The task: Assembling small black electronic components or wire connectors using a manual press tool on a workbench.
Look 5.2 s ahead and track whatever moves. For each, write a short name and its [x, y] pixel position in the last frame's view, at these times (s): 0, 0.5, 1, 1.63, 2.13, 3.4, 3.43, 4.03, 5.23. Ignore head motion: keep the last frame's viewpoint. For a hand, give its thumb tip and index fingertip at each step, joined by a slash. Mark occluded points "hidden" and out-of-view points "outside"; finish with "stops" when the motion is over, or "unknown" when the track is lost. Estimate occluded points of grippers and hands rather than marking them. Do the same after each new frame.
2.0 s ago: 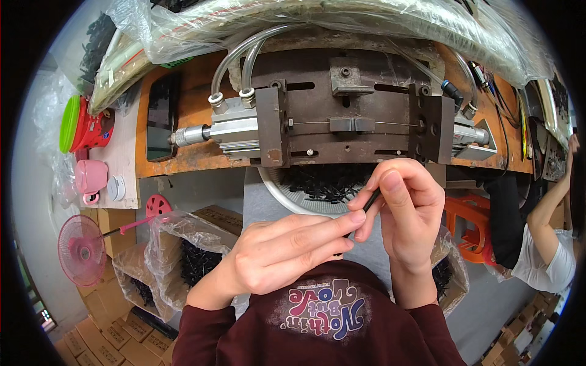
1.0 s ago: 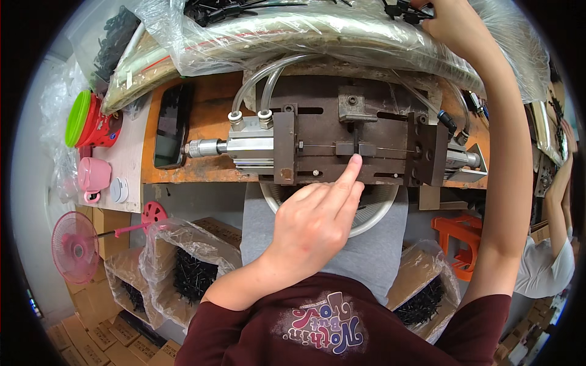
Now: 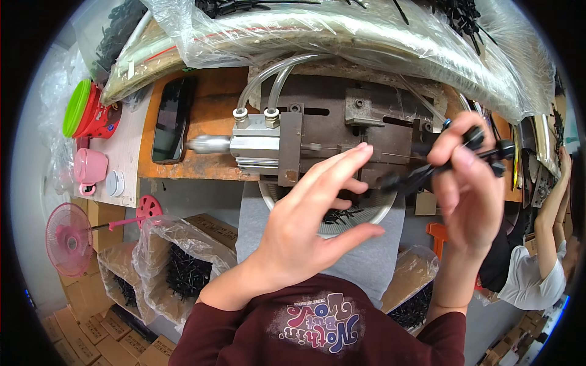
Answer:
bunch of black plastic wands: [469, 156] [457, 176] [458, 223] [416, 263] [414, 259] [434, 206] [434, 206] [431, 209] [424, 217]
black plastic wand: [407, 178] [368, 189] [361, 154] [359, 161] hidden hidden hidden hidden hidden
black plastic wand: hidden hidden hidden [412, 210] [387, 203] [392, 224] [392, 224] [389, 223] [382, 223]
left hand: [372, 226]/[373, 166] [357, 245]/[363, 215] [349, 204]/[357, 186] [373, 243]/[379, 213] [359, 253]/[375, 239] [350, 274]/[365, 260] [351, 274]/[365, 260] [348, 272]/[363, 259] [349, 271]/[361, 255]
right hand: [460, 144]/[449, 118] [461, 169]/[448, 150] [436, 210]/[452, 199] [395, 233]/[401, 222] [394, 228]/[402, 215] [417, 190]/[397, 193] [416, 191]/[395, 194] [411, 196]/[392, 198] [396, 205]/[385, 203]

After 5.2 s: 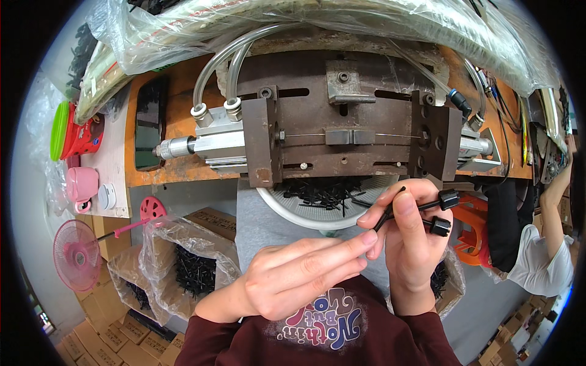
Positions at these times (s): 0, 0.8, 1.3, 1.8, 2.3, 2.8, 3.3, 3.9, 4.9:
bunch of black plastic wands: [432, 212] [459, 247] [407, 251] hidden hidden hidden hidden hidden hidden
black plastic wand: [381, 223] [352, 133] [351, 146] hidden hidden hidden hidden hidden hidden
black plastic wand: hidden hidden hidden [430, 239] [433, 209] [385, 197] [354, 139] [340, 129] hidden
left hand: [347, 272]/[358, 257] [347, 195]/[352, 176] [376, 257]/[380, 214] [345, 203]/[349, 184] [344, 195]/[348, 176] [347, 198]/[349, 180] [337, 275]/[333, 247] [337, 274]/[335, 256] [342, 272]/[342, 262]
right hand: [398, 198]/[385, 196] [429, 229]/[446, 209] [402, 215]/[411, 182] [390, 221]/[422, 181] [370, 241]/[409, 232] [367, 235]/[374, 226] [351, 197]/[353, 180] [344, 176]/[357, 141] outside

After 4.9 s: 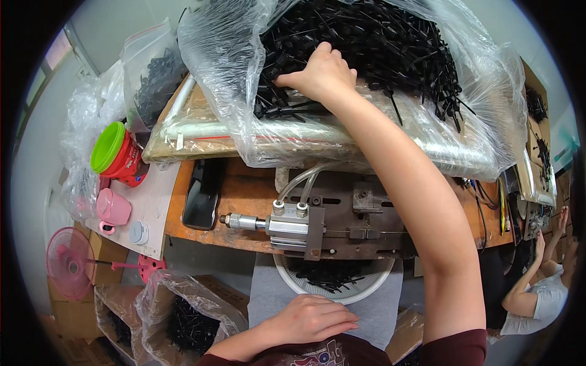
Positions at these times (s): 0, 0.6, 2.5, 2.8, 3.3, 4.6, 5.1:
bunch of black plastic wands: hidden hidden [407, 101] [413, 83] [398, 254] [418, 301] [420, 270]
black plastic wand: hidden hidden hidden hidden [374, 249] [365, 228] hidden
left hand: [350, 326]/[350, 319] [351, 326]/[349, 319] [350, 324]/[350, 313] [352, 328]/[351, 314] [351, 295]/[352, 252] [357, 272]/[366, 259] [368, 310]/[373, 281]
right hand: [288, 83]/[322, 54] [296, 79]/[323, 50] [403, 117]/[402, 101] [413, 97]/[417, 85] [403, 243]/[398, 218] [397, 273]/[410, 262] [388, 279]/[394, 272]

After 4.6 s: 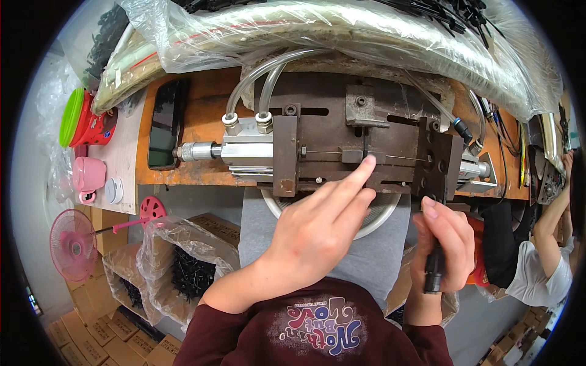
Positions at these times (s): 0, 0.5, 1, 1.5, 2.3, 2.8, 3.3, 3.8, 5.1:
bunch of black plastic wands: [434, 265] [440, 220] [437, 214] [444, 214] [462, 220] [455, 228] [453, 229] [448, 236] [442, 238]
black plastic wand: hidden [325, 242] [315, 309] [296, 308] [285, 313] [287, 316] [287, 316] [285, 316] [283, 313]
black plastic wand: hidden [408, 225] [394, 232] [391, 242] [375, 266] [391, 257] [389, 256] [386, 256] [383, 257]
left hand: [355, 212]/[366, 195] [367, 270]/[375, 231] [361, 274]/[378, 260] [357, 289]/[366, 273] [345, 300]/[356, 287] [344, 297]/[358, 287] [343, 297]/[357, 285] [343, 297]/[353, 284] [344, 297]/[350, 285]
right hand: [409, 219]/[429, 208] [396, 227]/[404, 217] [407, 214]/[396, 199] [422, 208]/[396, 200] [448, 206]/[427, 206] [432, 215]/[413, 216] [428, 216]/[410, 216] [418, 220]/[398, 227] [410, 223]/[391, 233]

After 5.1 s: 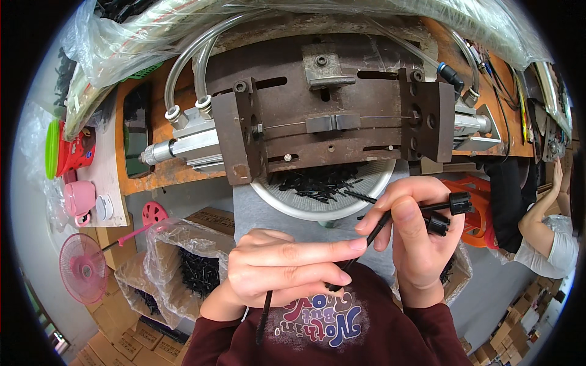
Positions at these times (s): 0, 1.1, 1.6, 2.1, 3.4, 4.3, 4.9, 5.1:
bunch of black plastic wands: [440, 212] [417, 204] [411, 211] [426, 204] hidden [386, 209] hidden hidden
black plastic wand: [265, 311] [273, 313] [260, 308] [242, 299] hidden [311, 276] [357, 223] [357, 223]
black plastic wand: [370, 240] [361, 236] [355, 233] [337, 245] [106, 163] [89, 149] stops
black plastic wand: hidden hidden hidden hidden hidden [354, 219] [337, 117] [335, 118]
black plastic wand: hidden hidden hidden hidden hidden hidden [446, 207] [403, 207]
left hand: [332, 288]/[337, 275] [334, 282]/[336, 266] [329, 283]/[329, 267] [321, 297]/[318, 278] [112, 164]/[104, 162] [340, 236]/[349, 213] [329, 184]/[335, 166] [332, 184]/[335, 168]
right hand: [397, 197]/[375, 211] [361, 227]/[352, 225] [356, 235]/[342, 217] [371, 200]/[355, 192] unknown

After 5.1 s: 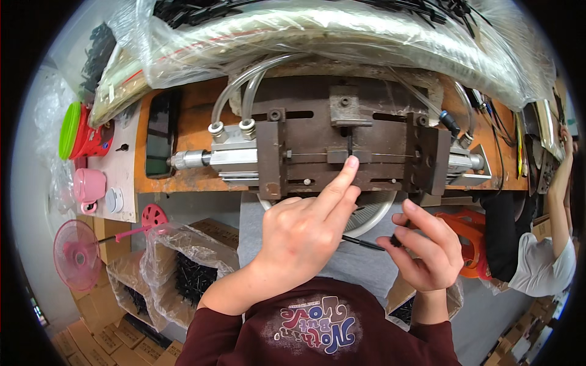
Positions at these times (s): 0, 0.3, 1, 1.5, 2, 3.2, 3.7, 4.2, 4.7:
black plastic wand: [361, 242] [358, 242] [283, 261] [308, 228] [339, 242] [365, 249] [364, 248] [361, 249] [361, 238]
black plastic wand: [401, 231] [400, 209] [352, 153] [353, 150] hidden hidden hidden hidden hidden
left hand: [342, 208]/[346, 194] [345, 207]/[349, 193] [330, 291]/[326, 241] [310, 231]/[338, 235] [331, 268]/[337, 238] [335, 299]/[344, 285] [336, 296]/[345, 284] [332, 299]/[340, 283] [335, 287]/[344, 273]
right hand: [379, 243]/[399, 232] [379, 244]/[391, 234] [350, 208]/[353, 197] [355, 204]/[355, 191] [354, 211]/[348, 206] [394, 208]/[364, 218] [393, 210]/[364, 218] [381, 223]/[357, 227] [361, 229]/[349, 235]

